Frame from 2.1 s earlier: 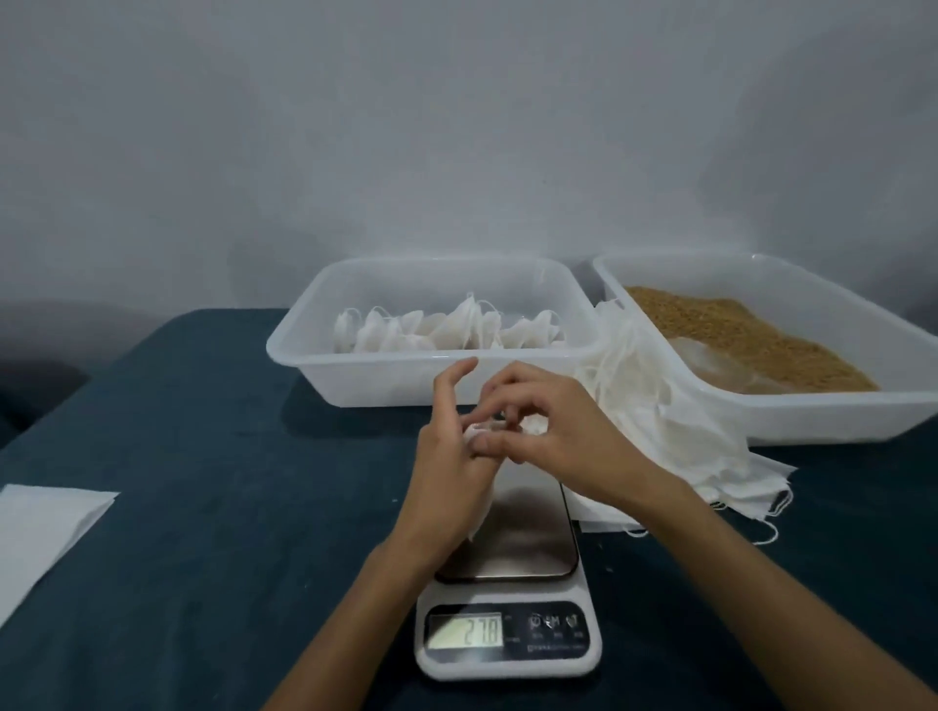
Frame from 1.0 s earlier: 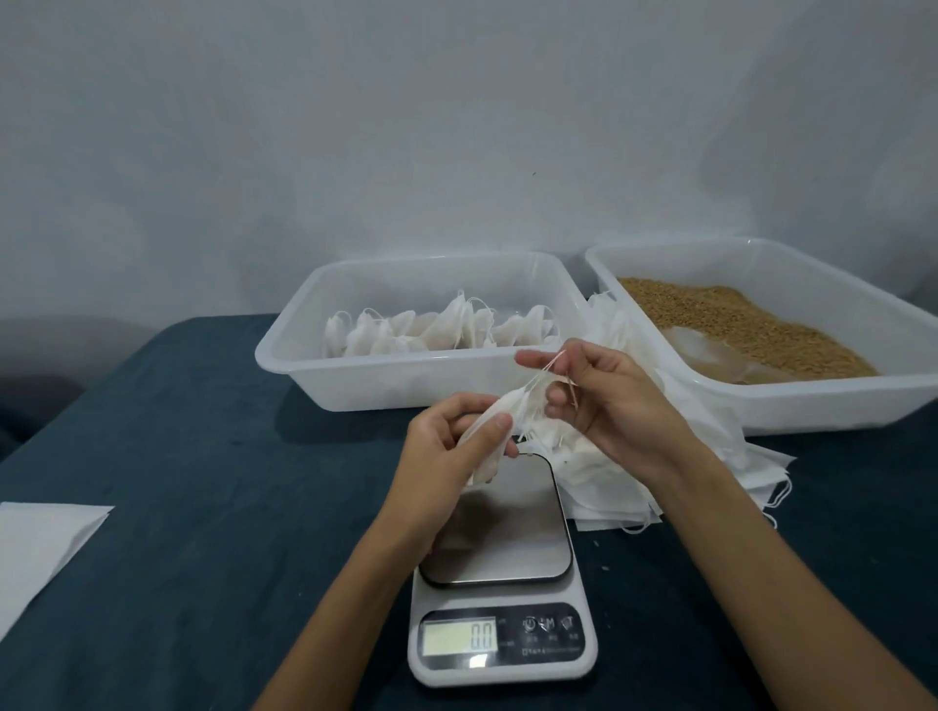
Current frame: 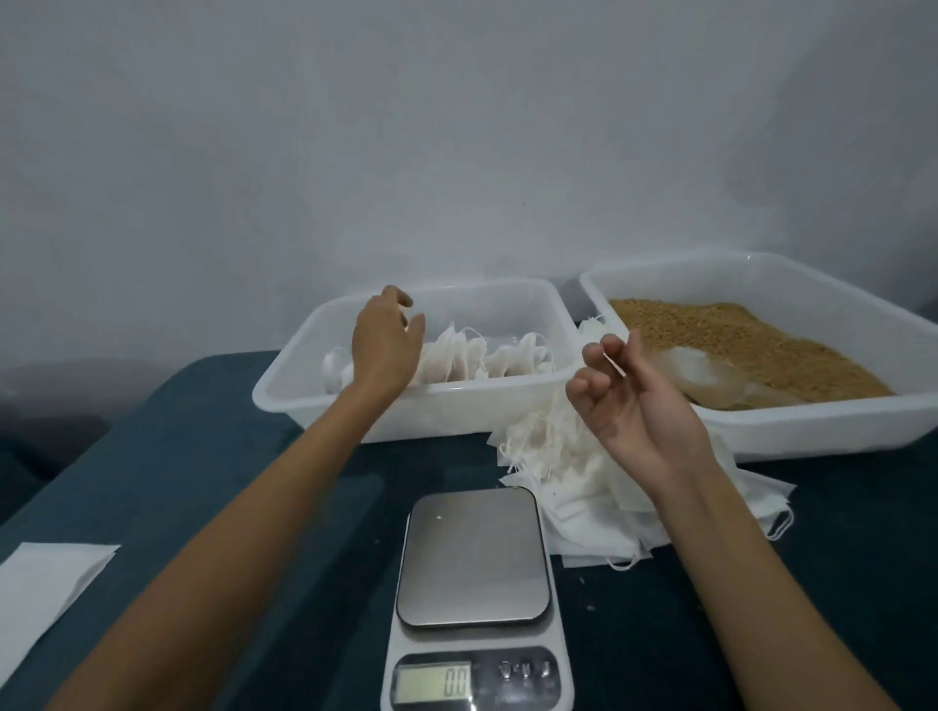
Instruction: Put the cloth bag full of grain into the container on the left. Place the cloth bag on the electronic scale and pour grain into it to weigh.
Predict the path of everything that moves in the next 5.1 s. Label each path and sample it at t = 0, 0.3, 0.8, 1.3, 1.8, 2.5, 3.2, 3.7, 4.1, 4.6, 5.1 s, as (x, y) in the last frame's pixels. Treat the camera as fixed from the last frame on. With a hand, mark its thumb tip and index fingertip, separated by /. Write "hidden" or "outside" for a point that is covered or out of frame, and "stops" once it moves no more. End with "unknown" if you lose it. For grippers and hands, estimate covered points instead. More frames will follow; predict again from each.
white cloth drawstring bag: hidden hidden hidden (499, 431) (510, 427) (483, 442) (482, 429) (472, 431) (473, 423) (486, 417) (494, 434)
left hand: (416, 314)/(408, 307) (560, 421)/(546, 426) (569, 419)/(570, 413) (486, 398)/(494, 424) (501, 434)/(496, 447) (481, 437)/(468, 450) (463, 449)/(470, 400) (457, 448)/(460, 400) (447, 406)/(428, 375) (443, 400)/(433, 388) (457, 426)/(447, 410)
right hand: (628, 327)/(606, 345) (664, 320)/(660, 348) (675, 316)/(667, 344) (514, 383)/(510, 376) (528, 379)/(526, 407) (491, 402)/(497, 436) (516, 414)/(506, 412) (479, 430)/(489, 437) (511, 390)/(508, 409) (517, 383)/(504, 409) (504, 401)/(529, 448)

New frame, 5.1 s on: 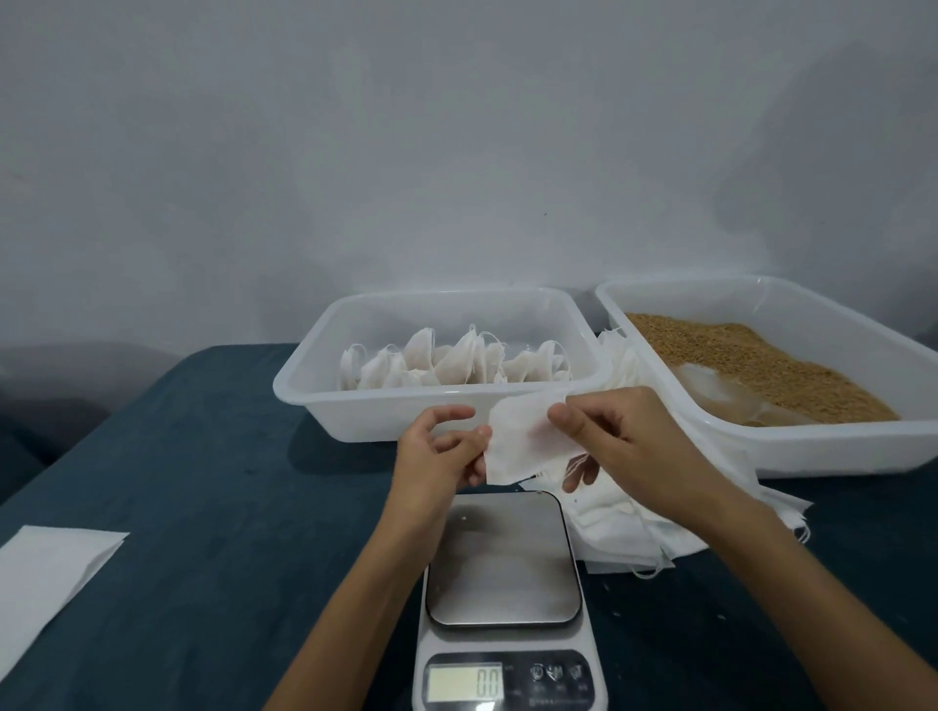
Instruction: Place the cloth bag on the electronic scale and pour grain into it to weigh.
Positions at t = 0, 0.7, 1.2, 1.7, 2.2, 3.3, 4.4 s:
white cloth drawstring bag: (528, 437) (528, 469) (512, 471) (509, 483) (510, 484) (503, 475) (502, 475)
clear plastic scoop: (721, 394) hidden hidden hidden hidden (749, 397) (648, 379)
left hand: (485, 427)/(474, 412) (541, 490)/(553, 434) (579, 492)/(542, 452) (569, 481)/(545, 454) (562, 491)/(547, 457) (553, 486)/(534, 455) (556, 483)/(537, 450)
right hand: (552, 404)/(565, 452) (506, 384)/(534, 462) (504, 330)/(514, 415) (483, 377)/(502, 462) (477, 361)/(506, 451) (809, 418)/(834, 400) (725, 388)/(705, 381)

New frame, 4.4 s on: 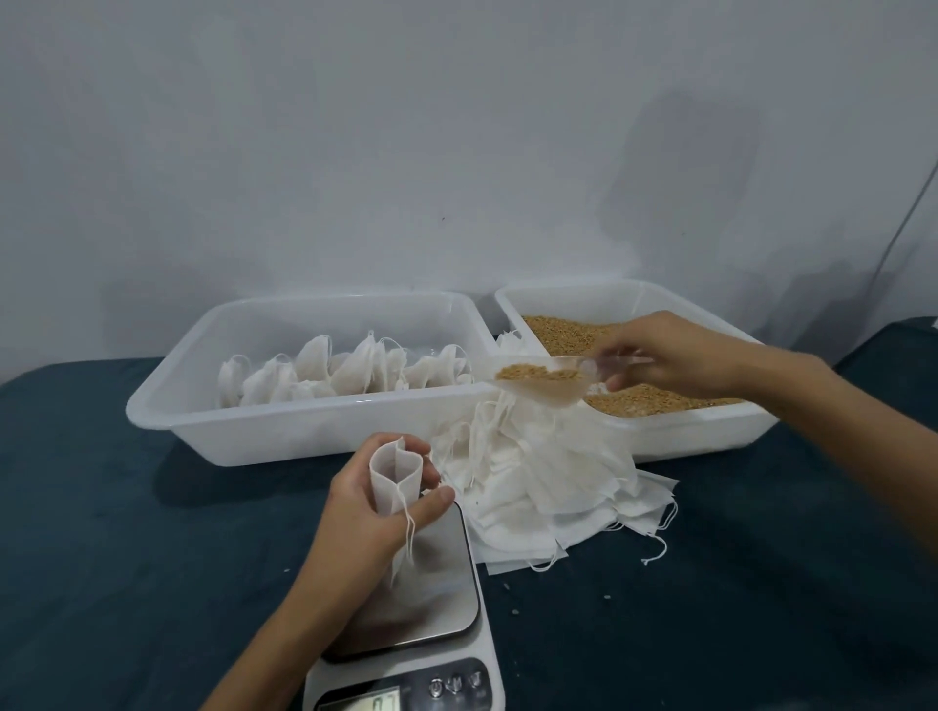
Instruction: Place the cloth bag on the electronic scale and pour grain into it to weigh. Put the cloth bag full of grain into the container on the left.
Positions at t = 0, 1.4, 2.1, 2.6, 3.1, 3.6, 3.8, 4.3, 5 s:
white cloth drawstring bag: (396, 487) (404, 496) (397, 493) (402, 491) (400, 498) (391, 494) (389, 492) (402, 520) (344, 461)
clear plastic scoop: (542, 378) (461, 416) (451, 418) (451, 417) (431, 405) (441, 387) (519, 318) (601, 377) (603, 387)
left hand: (452, 489)/(432, 458) (455, 493)/(429, 451) (453, 493)/(419, 435) (452, 497)/(420, 438) (451, 494)/(415, 435) (442, 486)/(406, 434) (442, 481)/(402, 428) (409, 467)/(431, 488) (364, 440)/(356, 424)
right hand: (604, 384)/(588, 378) (546, 357)/(493, 343) (532, 357)/(477, 347) (541, 349)/(485, 339) (524, 326)/(465, 316) (531, 332)/(490, 302) (595, 328)/(576, 291) (643, 398)/(651, 390) (406, 417)/(410, 411)

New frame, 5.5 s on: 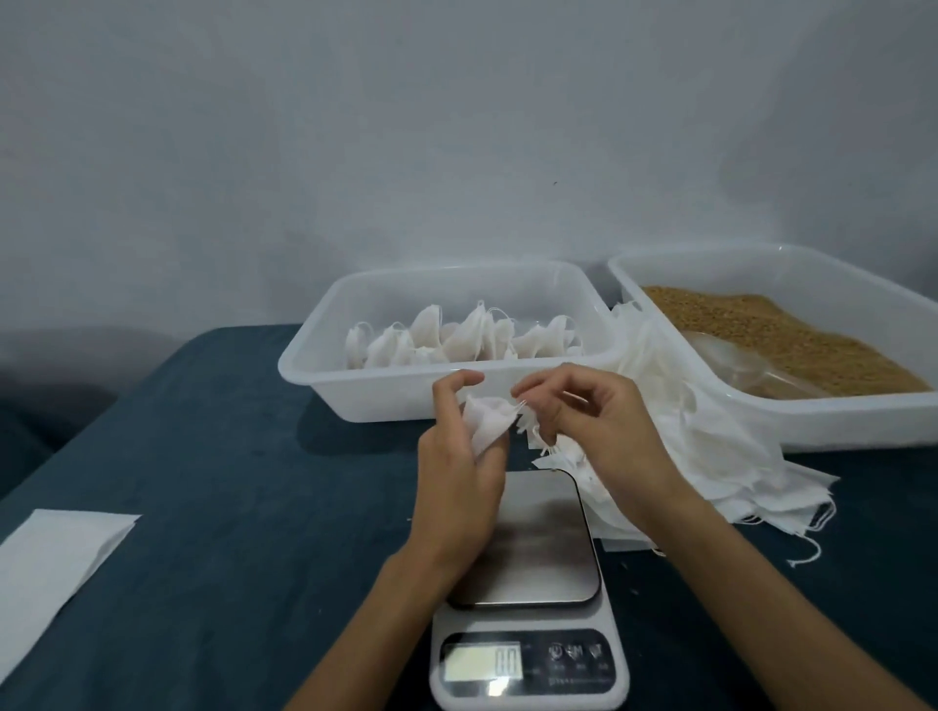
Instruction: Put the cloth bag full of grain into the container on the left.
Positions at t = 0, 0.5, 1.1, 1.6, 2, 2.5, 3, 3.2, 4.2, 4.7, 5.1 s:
white cloth drawstring bag: (488, 422) (479, 391) hidden hidden hidden hidden hidden hidden hidden hidden hidden
white cloth drawstring bag: hidden hidden hidden hidden hidden (694, 494) (587, 396) (614, 420) (547, 402) (553, 407) (561, 381)
left hand: (497, 422)/(492, 385) (486, 383)/(485, 409) (521, 309)/(508, 295) (656, 463)/(656, 458) (621, 490)/(646, 491) (704, 474)/(700, 482) (544, 372)/(548, 369) (573, 395)/(584, 407) (540, 351)/(531, 372) (537, 382)/(527, 363) (538, 361)/(528, 346)
right hand: (525, 397)/(533, 416) (608, 340)/(600, 356) (704, 305)/(691, 315) (756, 296)/(746, 308) (757, 297)/(746, 310) (772, 292)/(762, 303) (749, 277)/(730, 295) (714, 286)/(696, 306) (572, 357)/(576, 366) (564, 374)/(551, 362) (595, 357)/(596, 360)

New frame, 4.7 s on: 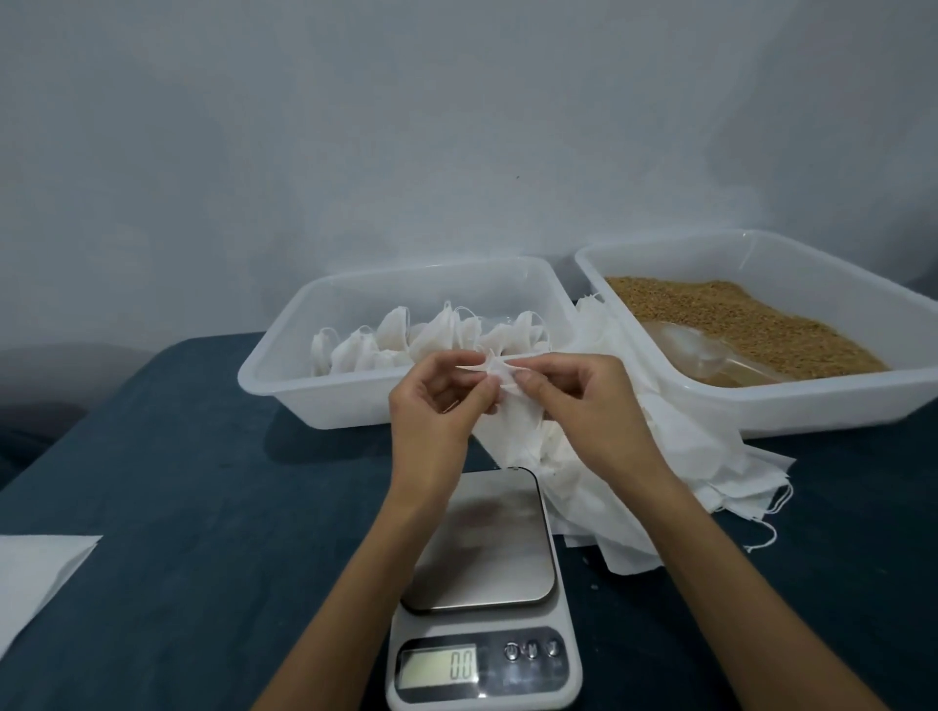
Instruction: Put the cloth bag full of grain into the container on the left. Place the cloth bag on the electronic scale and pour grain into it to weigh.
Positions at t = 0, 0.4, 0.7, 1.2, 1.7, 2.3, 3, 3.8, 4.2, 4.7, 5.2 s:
white cloth drawstring bag: (507, 406) (513, 380) (492, 390) (490, 384) (508, 369) (500, 386) (489, 445) (470, 478) (477, 468) (465, 463) (462, 461)
clear plastic scoop: (689, 350) (689, 350) (689, 350) (689, 350) (689, 350) (689, 350) (689, 350) (690, 350) (690, 350) (731, 325) (734, 364)
left hand: (491, 381)/(480, 363) (488, 361)/(482, 346) (482, 376)/(484, 376) (475, 369)/(476, 362) (460, 363)/(474, 368) (445, 381)/(460, 382) (521, 473)/(502, 403) (532, 477)/(514, 447) (533, 478)/(509, 445) (529, 472)/(501, 441) (519, 469)/(498, 441)
right hand: (516, 372)/(504, 360) (545, 354)/(545, 357) (518, 360)/(517, 367) (525, 363)/(528, 368) (534, 350)/(531, 377) (528, 348)/(519, 390) (443, 361)/(478, 455) (391, 359)/(464, 451) (732, 378)/(749, 341) (813, 346)/(811, 335) (795, 368)/(803, 358)

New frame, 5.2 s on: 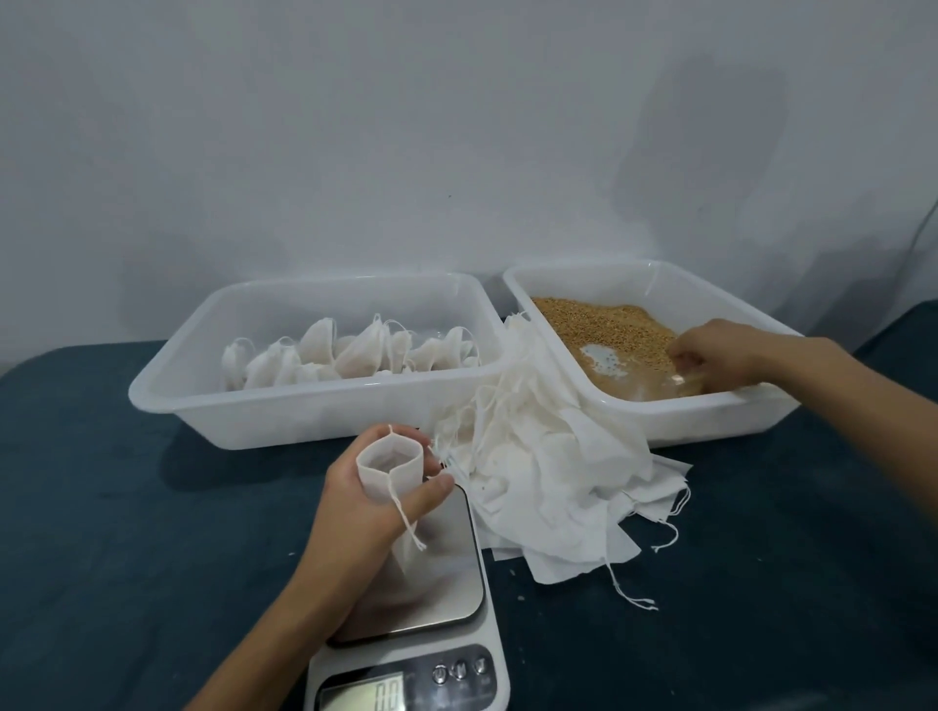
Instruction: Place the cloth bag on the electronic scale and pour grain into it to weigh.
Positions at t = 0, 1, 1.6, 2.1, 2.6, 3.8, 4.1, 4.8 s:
clear plastic scoop: (642, 380) (546, 364) (468, 403) (464, 407) (464, 405) (464, 404) (458, 404) (420, 399)
left hand: (449, 485)/(428, 458) (460, 494)/(440, 456) (462, 488)/(436, 459) (462, 486)/(436, 446) (461, 489)/(437, 447) (456, 473)/(428, 438) (457, 479)/(425, 440) (451, 478)/(415, 444)
right hand: (690, 384)/(697, 375) (617, 376)/(604, 359) (567, 366)/(526, 348) (568, 349)/(523, 336) (569, 343)/(522, 329) (568, 342)/(521, 322) (564, 341)/(516, 320) (535, 295)/(484, 301)

